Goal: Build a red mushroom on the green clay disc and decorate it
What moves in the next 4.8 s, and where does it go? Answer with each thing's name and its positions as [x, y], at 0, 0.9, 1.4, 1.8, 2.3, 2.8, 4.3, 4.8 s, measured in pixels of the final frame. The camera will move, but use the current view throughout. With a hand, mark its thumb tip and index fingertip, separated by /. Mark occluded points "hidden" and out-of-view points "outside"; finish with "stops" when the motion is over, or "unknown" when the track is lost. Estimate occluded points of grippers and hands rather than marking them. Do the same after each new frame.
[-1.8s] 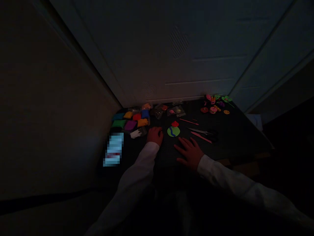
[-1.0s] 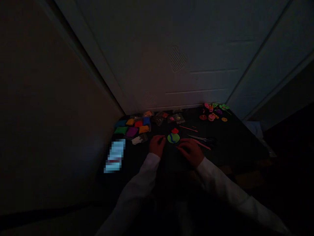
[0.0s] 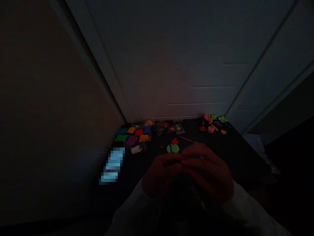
left hand: [184, 169]/[187, 159] [173, 113]/[177, 111] [177, 112]/[178, 114] [177, 113]/[178, 113] [177, 113]/[178, 115] [175, 113]/[177, 114] stops
right hand: [187, 171]/[182, 166] [180, 107]/[178, 107] [179, 109]/[177, 107] [179, 110]/[178, 109] [178, 112]/[178, 109] [177, 113]/[176, 110] [176, 118]/[177, 106] [177, 116]/[176, 108]

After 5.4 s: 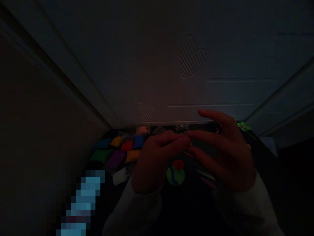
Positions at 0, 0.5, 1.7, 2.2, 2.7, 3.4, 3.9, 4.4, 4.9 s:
small red clay piece: [189, 140] [192, 142] [206, 138] [207, 138] [205, 138] [197, 142] [192, 147] [191, 147] [189, 145]
left hand: [188, 140]/[191, 142] [187, 141]/[193, 145] [152, 155]/[153, 147] unknown
right hand: [192, 147]/[190, 134] [195, 151]/[191, 134] [202, 147]/[204, 131] [205, 143]/[207, 130] [202, 147]/[204, 130] [196, 153]/[196, 135] [191, 158]/[190, 139] [192, 158]/[190, 139] [192, 154]/[188, 139]

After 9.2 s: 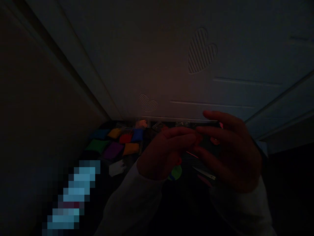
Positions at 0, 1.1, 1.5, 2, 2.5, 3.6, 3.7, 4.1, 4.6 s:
left hand: [197, 137]/[200, 135] [190, 140]/[197, 137] [194, 140]/[200, 137] [193, 139]/[198, 135] [194, 137]/[199, 135] [194, 139]/[197, 138] [192, 137]/[197, 139] [192, 141]/[198, 138] [194, 140]/[194, 137]

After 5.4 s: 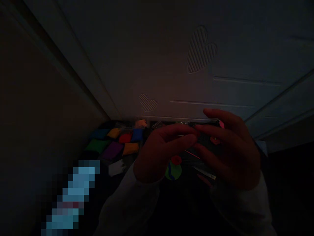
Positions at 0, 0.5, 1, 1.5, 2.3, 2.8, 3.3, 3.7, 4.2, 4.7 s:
small red clay piece: [196, 136] [196, 136] [195, 137] [193, 131] [195, 132] [195, 134] [192, 129] [193, 133] [197, 137] [197, 136]
left hand: [194, 139]/[198, 133] [196, 139]/[198, 132] [193, 136]/[200, 135] [189, 132]/[195, 130] [191, 134]/[191, 128] [193, 139]/[196, 134] [185, 134]/[193, 127] [188, 134]/[196, 128] [193, 138]/[195, 133] [191, 136]/[194, 134]
right hand: [198, 146]/[198, 128] [198, 143]/[196, 129] [197, 145]/[196, 129] [197, 146]/[200, 125] [199, 139]/[199, 130] [199, 143]/[199, 132] [200, 141]/[198, 133] [201, 143]/[199, 135] [199, 143]/[202, 131] [199, 144]/[202, 134]

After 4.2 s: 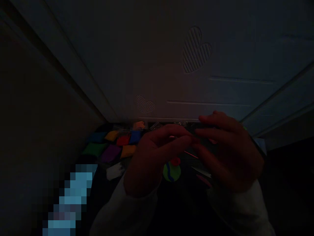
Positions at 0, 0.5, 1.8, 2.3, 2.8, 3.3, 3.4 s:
left hand: [189, 140]/[191, 135] [187, 139]/[190, 136] [189, 140]/[190, 135] [186, 139]/[192, 136] [193, 142]/[202, 140] [187, 136]/[198, 136] [191, 139]/[201, 138]
right hand: [195, 145]/[198, 134] [196, 146]/[197, 136] [195, 143]/[195, 136] [196, 145]/[195, 137] [195, 150]/[194, 139] [195, 149]/[197, 138] [197, 150]/[197, 138]

